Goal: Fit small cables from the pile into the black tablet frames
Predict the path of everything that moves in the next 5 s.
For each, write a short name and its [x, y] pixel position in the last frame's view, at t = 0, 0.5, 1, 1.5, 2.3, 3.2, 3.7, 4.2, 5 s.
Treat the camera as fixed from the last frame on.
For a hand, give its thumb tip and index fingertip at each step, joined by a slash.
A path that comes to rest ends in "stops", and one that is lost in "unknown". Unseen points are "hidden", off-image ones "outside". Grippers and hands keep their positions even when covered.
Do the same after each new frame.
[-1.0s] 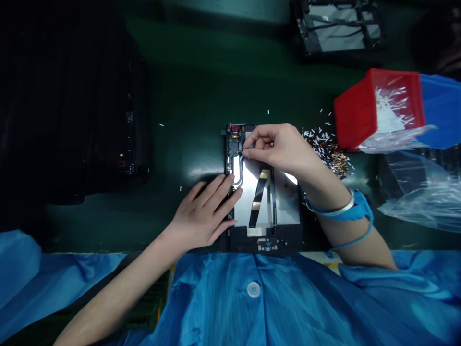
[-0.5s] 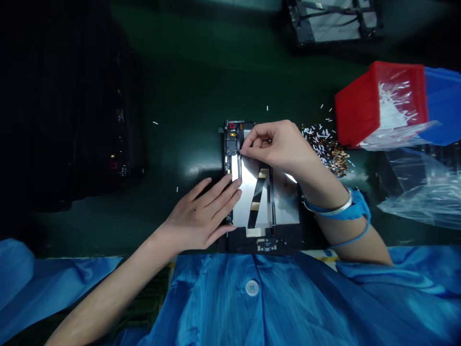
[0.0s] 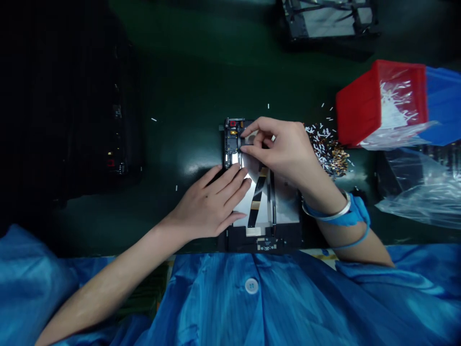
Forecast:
black tablet frame with silver panels: [263, 186] [263, 186] [263, 186] [263, 186] [263, 186] [263, 186] [263, 186] [256, 192] [190, 144]
small thin black cable: [240, 160] [241, 160] [240, 170] [240, 170] [241, 159] [237, 160] [237, 160] [242, 169] [241, 58]
left hand: [246, 212]/[250, 181] [243, 211]/[249, 181] [235, 186]/[249, 165] [234, 193]/[249, 173] [240, 203]/[244, 188] [243, 203]/[246, 181] [241, 204]/[247, 183] [232, 215]/[225, 185] unknown
right hand: [245, 146]/[243, 144] [257, 142]/[254, 148] [319, 157]/[309, 161] [278, 154]/[269, 159] [251, 148]/[246, 150] [258, 166]/[257, 165] [244, 148]/[244, 148] [298, 195]/[301, 179] [297, 204]/[282, 195]

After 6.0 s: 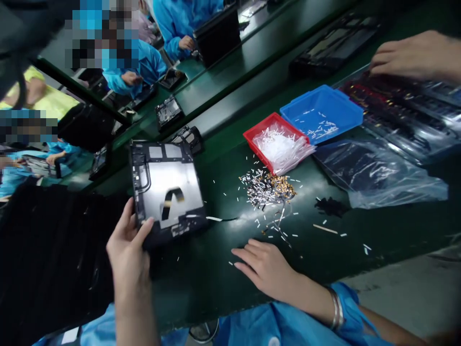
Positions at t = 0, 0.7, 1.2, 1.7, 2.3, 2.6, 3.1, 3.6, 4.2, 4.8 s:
black tablet frame with silver panels: [167, 190] [216, 130] [216, 130] [216, 130] [216, 130] [216, 130] [203, 138] [176, 171] stops
black tablet frame with silver panels: [186, 139] [173, 151] [187, 184] [211, 238] [226, 250] [222, 243] [223, 244] [223, 244] [230, 263] [223, 260]
left hand: [154, 217]/[130, 200] [163, 154]/[159, 152] unknown
right hand: [235, 262]/[232, 255] [240, 263]/[239, 264] [241, 259]/[236, 262] [249, 237]/[243, 235] [241, 295]/[238, 250] [242, 286]/[237, 243] [246, 283]/[241, 239] [244, 287]/[238, 249] [279, 287]/[260, 266] [271, 230]/[269, 231]

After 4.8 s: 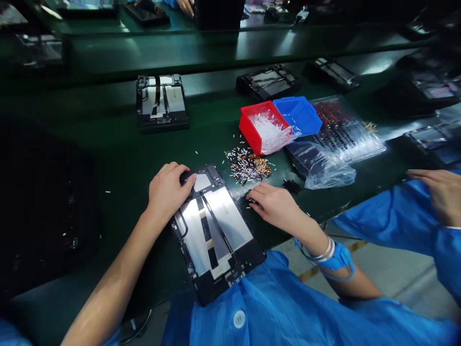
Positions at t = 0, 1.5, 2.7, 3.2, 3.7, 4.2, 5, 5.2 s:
small thin black cable: hidden [262, 205] [278, 209] [278, 211] [268, 207] hidden hidden hidden
left hand: [194, 176]/[192, 177] [285, 257]/[283, 226] [283, 203]/[277, 221] [277, 211]/[277, 223] [285, 246]/[278, 220] [283, 243]/[277, 218] [277, 240]/[275, 216] [277, 239]/[275, 217]
right hand: [253, 200]/[250, 202] [289, 199]/[287, 203] [279, 211]/[278, 214] [279, 213]/[280, 215] [274, 202]/[272, 204] [281, 207]/[271, 205] [275, 188]/[271, 191] [262, 186]/[259, 190]

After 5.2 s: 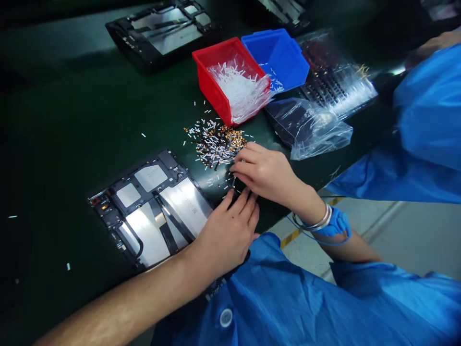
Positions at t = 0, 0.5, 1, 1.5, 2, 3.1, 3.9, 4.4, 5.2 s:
small thin black cable: hidden hidden [256, 190] [256, 190] [257, 200] [252, 189] [252, 189] [252, 189] [247, 198]
left hand: [260, 231]/[257, 203] [255, 217]/[251, 211] [265, 235]/[261, 212] [261, 219]/[264, 205] [265, 205]/[261, 230] [265, 236]/[263, 206] [264, 239]/[261, 206] [264, 238]/[261, 205] [256, 251]/[253, 217]
right hand: [235, 169]/[234, 173] [258, 183]/[254, 188] [278, 172]/[272, 175] [271, 172]/[270, 176] [261, 203]/[260, 205] [268, 190]/[262, 191] [270, 194]/[262, 186] [270, 196]/[261, 188] [253, 191]/[255, 195]

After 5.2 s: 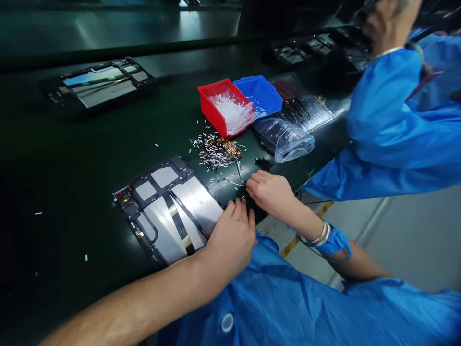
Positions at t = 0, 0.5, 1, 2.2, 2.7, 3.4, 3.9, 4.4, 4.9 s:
black tablet frame with silver panels: [101, 85] [101, 85] [101, 85] [101, 85] [101, 85] [77, 63] [114, 79] [191, 233] [188, 227]
small thin black cable: [243, 194] [246, 176] [236, 163] [236, 110] [215, 125] [222, 125] [222, 128] [228, 115] [143, 240]
left hand: [254, 236]/[249, 209] [241, 185]/[246, 192] [236, 155]/[229, 168] [193, 135]/[190, 116] [70, 96]/[39, 78] outside/[53, 88] [72, 84]/[80, 89] [179, 311]/[173, 267] [128, 306]/[111, 280]
right hand: [248, 187]/[249, 191] [265, 171]/[258, 176] [241, 148]/[231, 152] [226, 100]/[217, 99] [215, 119]/[205, 120] [228, 115]/[214, 115] [227, 119]/[217, 119] [216, 126]/[220, 120] [128, 250]/[129, 241]

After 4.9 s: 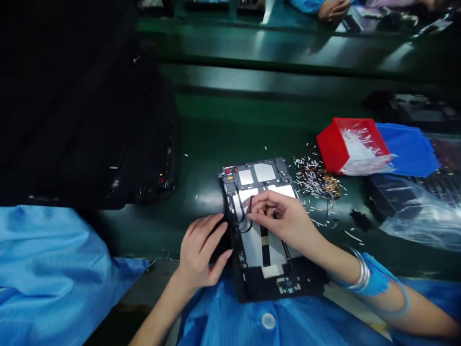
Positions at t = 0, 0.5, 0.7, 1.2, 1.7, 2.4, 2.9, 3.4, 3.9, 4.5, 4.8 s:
black tablet frame with silver panels: [270, 229] [270, 229] [270, 229] [270, 229] [270, 229] [270, 229] [270, 229] [270, 229] [270, 229] [270, 229] [255, 237]
small thin black cable: [249, 213] [238, 214] [239, 214] [239, 208] [238, 203] [238, 204] [241, 206] [238, 206] [239, 206] [243, 208] [236, 207]
left hand: [225, 248]/[230, 226] [229, 253]/[234, 231] [228, 253]/[234, 231] [236, 257]/[239, 230] [239, 258]/[243, 231] [237, 253]/[243, 230] [234, 253]/[245, 237] [235, 254]/[244, 237] [235, 255]/[245, 238] [226, 230]/[231, 205] [228, 264]/[224, 227]
right hand: [246, 215]/[247, 209] [242, 209]/[242, 206] [242, 205]/[244, 207] [242, 196]/[244, 197] [239, 197]/[243, 199] [240, 196]/[244, 199] [241, 199]/[247, 201] [241, 196]/[243, 198] [241, 196]/[242, 199] [301, 213]/[303, 203] [289, 231]/[290, 209]

